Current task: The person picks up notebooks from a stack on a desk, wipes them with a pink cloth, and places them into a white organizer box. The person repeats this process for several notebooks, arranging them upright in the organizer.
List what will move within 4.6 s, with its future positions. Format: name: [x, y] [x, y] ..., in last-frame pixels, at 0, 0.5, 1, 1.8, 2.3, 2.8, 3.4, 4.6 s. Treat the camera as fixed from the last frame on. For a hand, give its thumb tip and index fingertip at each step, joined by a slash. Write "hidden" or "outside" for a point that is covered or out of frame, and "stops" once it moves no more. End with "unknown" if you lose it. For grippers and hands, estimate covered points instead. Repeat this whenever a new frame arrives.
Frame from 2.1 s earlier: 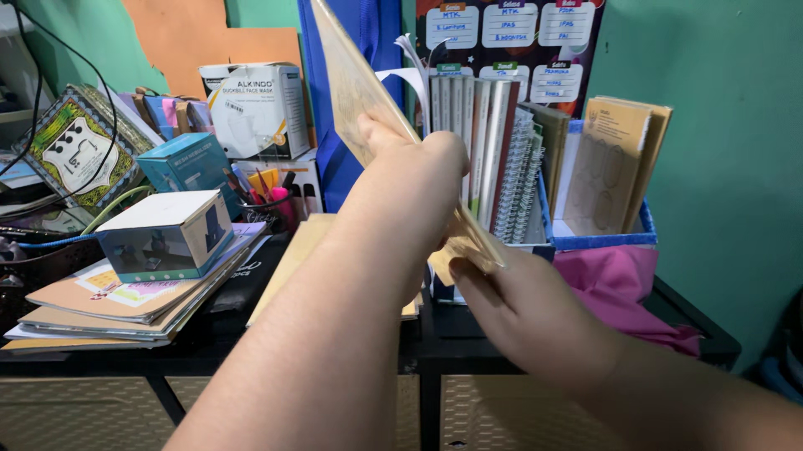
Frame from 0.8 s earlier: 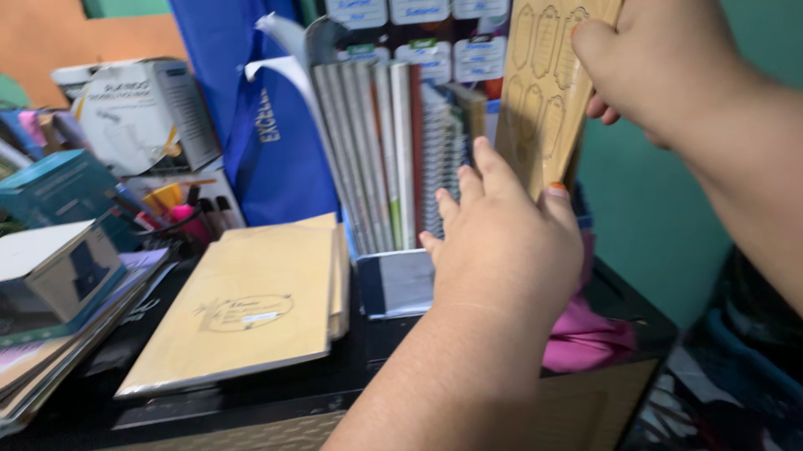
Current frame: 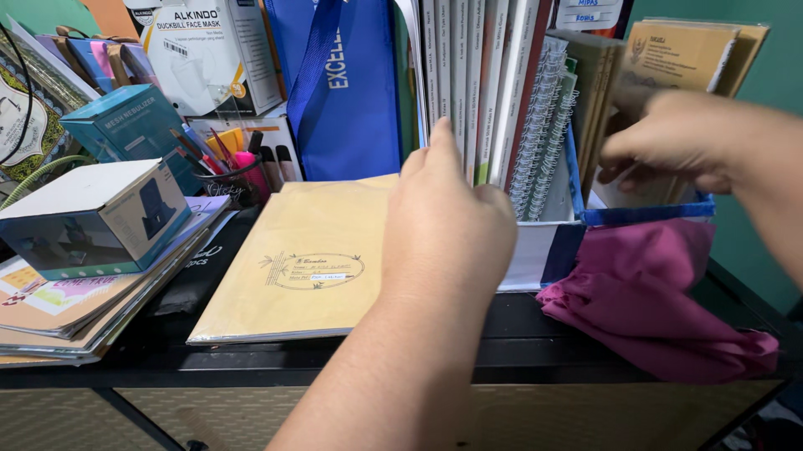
brown paper-covered notebook: [314, 257] [331, 258] [339, 246] [399, 182] [557, 168] outside [663, 53] [648, 122]
brown paper-covered notebook: hidden hidden [334, 287] [334, 287] [334, 287] [334, 287] [334, 287] [336, 243]
left hand: [473, 188]/[432, 122] [276, 278]/[241, 260] [293, 226]/[305, 222] [351, 186]/[369, 224] [485, 123]/[539, 160] [702, 87]/[618, 79] [629, 171]/[613, 131] [302, 294]/[237, 275]
right hand: [610, 157]/[596, 125] [662, 118]/[681, 87] [354, 215]/[347, 218] [409, 155]/[402, 194] outside/[628, 101] outside [677, 52]/[697, 55] [487, 288]/[456, 263]

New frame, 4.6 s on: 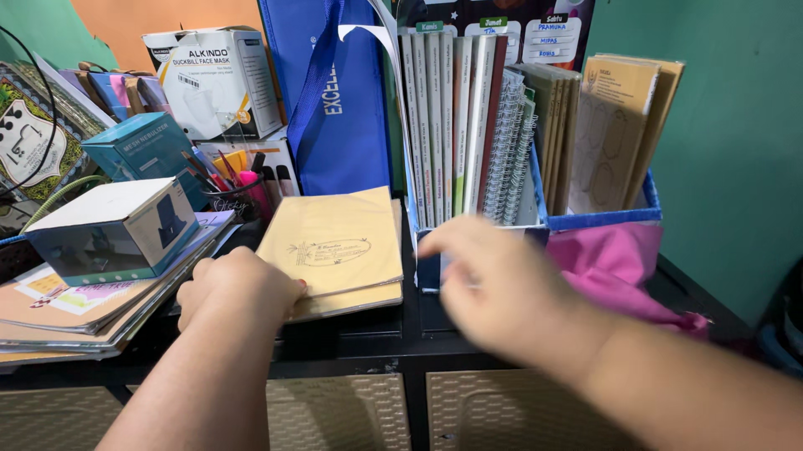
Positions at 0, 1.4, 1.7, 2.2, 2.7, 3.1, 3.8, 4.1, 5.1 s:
brown paper-covered notebook: [336, 242] [385, 238] [384, 249] [429, 234] [667, 155] outside outside [610, 68] [595, 129]
left hand: [307, 290]/[249, 276] [508, 338]/[413, 225] [485, 335]/[442, 247] [466, 279]/[407, 242] [534, 113]/[498, 134] [583, 98]/[563, 70] [576, 155]/[534, 86] [577, 156]/[531, 96] [396, 181]/[408, 177]
right hand: [461, 274]/[435, 255] [404, 214]/[403, 241] [407, 238]/[418, 236] [428, 225]/[445, 217] [714, 118]/[715, 132] outside [695, 22]/[677, 33] [584, 112]/[596, 107] [503, 182]/[501, 178]

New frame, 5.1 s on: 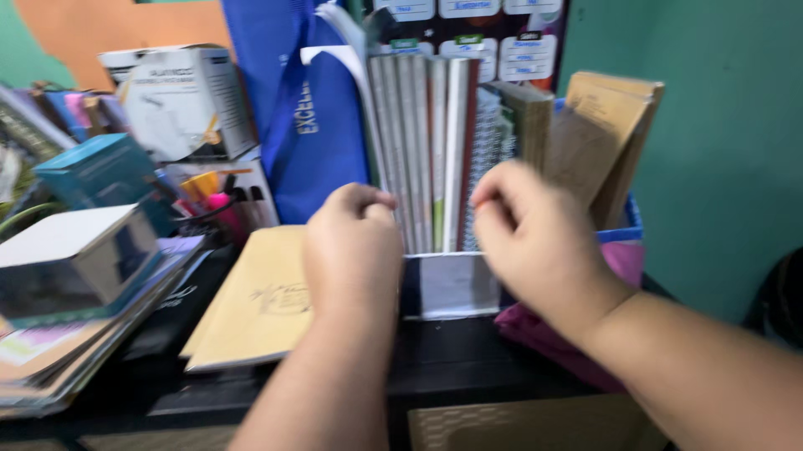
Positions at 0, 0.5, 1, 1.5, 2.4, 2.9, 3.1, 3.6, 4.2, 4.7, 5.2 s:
brown paper-covered notebook: [270, 294] [308, 289] [292, 289] [433, 266] [468, 240] [522, 248] [640, 240] outside [632, 73] [565, 165] hidden
brown paper-covered notebook: hidden hidden hidden [285, 287] [285, 287] [285, 287] [285, 287] [285, 287] [285, 287] [285, 287] [302, 287]
left hand: [373, 209]/[386, 204] [230, 316]/[215, 314] [226, 294]/[241, 320] [463, 248]/[422, 172] [555, 324]/[394, 141] [652, 323]/[470, 144] [771, 286]/[643, 138] [638, 119]/[647, 95] [560, 144]/[549, 119] [509, 198]/[514, 183] [234, 324]/[204, 308]
right hand: [485, 210]/[484, 205] [349, 348]/[329, 326] [369, 338]/[354, 330] [423, 183]/[395, 235] [492, 158]/[436, 187] [581, 107]/[507, 154] [680, 107]/[638, 137] outside [672, 26]/[679, 14] [564, 141]/[547, 144] [342, 328]/[323, 291]

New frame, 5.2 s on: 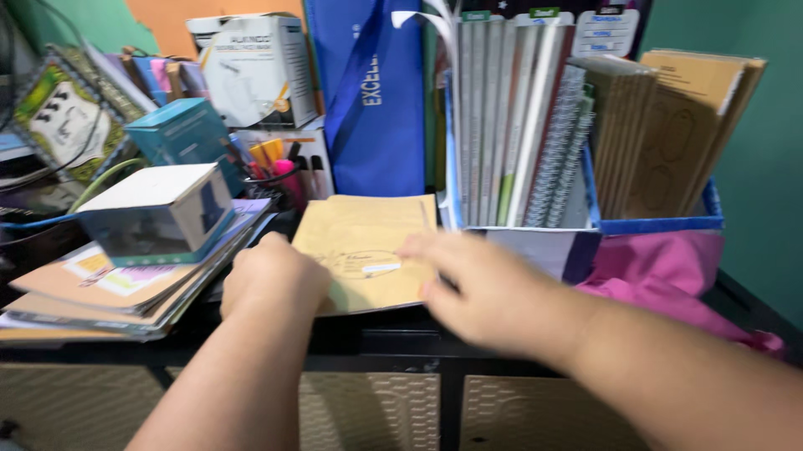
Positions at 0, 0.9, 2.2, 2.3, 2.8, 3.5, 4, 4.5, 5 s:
brown paper-covered notebook: [366, 251] [440, 175] [514, 184] [515, 182] [638, 164] outside [702, 85] [682, 137] [682, 137]
left hand: [311, 274]/[283, 258] [474, 172]/[453, 161] [556, 180]/[488, 157] [562, 180]/[489, 155] [660, 278]/[532, 95] [685, 148]/[668, 105] [593, 226]/[591, 198] [499, 214]/[500, 197] [313, 261]/[293, 236]
right hand: [422, 283]/[403, 249] [470, 160]/[428, 207] [564, 172]/[495, 184] [567, 173]/[495, 184] [672, 130]/[596, 143] outside [683, 114]/[740, 86] [666, 172]/outside [420, 270]/[405, 237]

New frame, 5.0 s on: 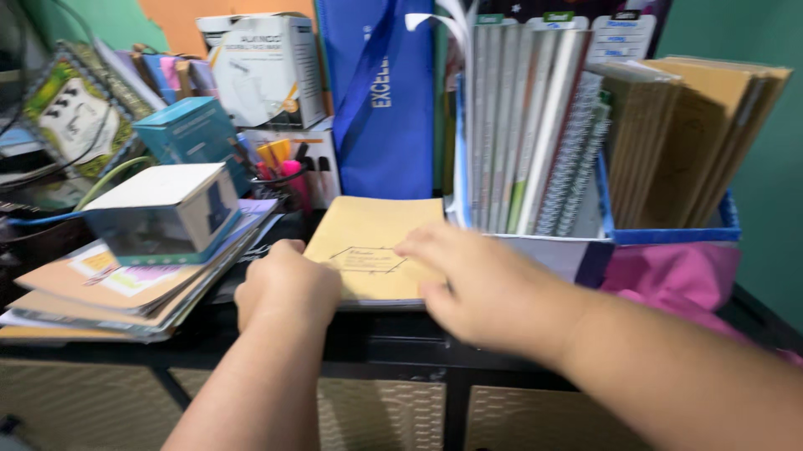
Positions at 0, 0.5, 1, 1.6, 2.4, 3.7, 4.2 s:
brown paper-covered notebook: [374, 248] [361, 254] [371, 186] [449, 138] outside [729, 107] [714, 120]
left hand: [319, 270]/[298, 245] [310, 247]/[319, 254] [330, 202]/[348, 187] [492, 208]/[444, 148] [614, 160]/[650, 11] [744, 141]/[686, 138] [730, 175]/[681, 137]
right hand: [428, 281]/[413, 247] [419, 333]/[398, 291] [421, 233]/[407, 215] [478, 142]/[445, 122] outside [722, 143]/[728, 127] [695, 171]/[699, 154]

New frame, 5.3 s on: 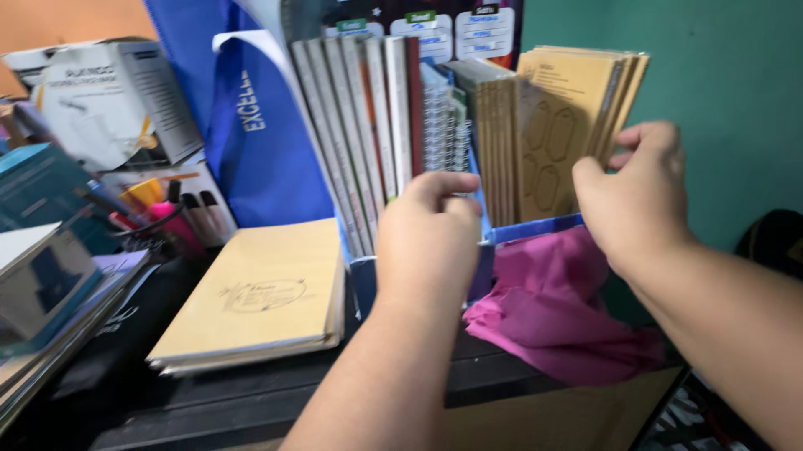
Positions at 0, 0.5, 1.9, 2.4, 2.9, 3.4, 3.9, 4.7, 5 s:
brown paper-covered notebook: [261, 291] [261, 291] [285, 245] [335, 258] [331, 266] [328, 283] [330, 216] outside [673, 1]
brown paper-covered notebook: hidden hidden [155, 325] [155, 325] [218, 324] [229, 307] [211, 209] outside [669, 14]
left hand: [460, 208]/[467, 188] [196, 341]/[179, 312] [311, 288]/[292, 206] [176, 341]/[178, 321] [173, 367]/[153, 329] [220, 315]/[232, 305] [321, 261]/[294, 204] [551, 3]/[527, 59] [622, 66]/[622, 66]
right hand: [581, 158]/[625, 131] [309, 366]/[275, 317] [270, 200]/[262, 243] [322, 229]/[320, 248] [306, 239]/[306, 263] [300, 262]/[305, 285] [295, 213]/[292, 241] outside outside

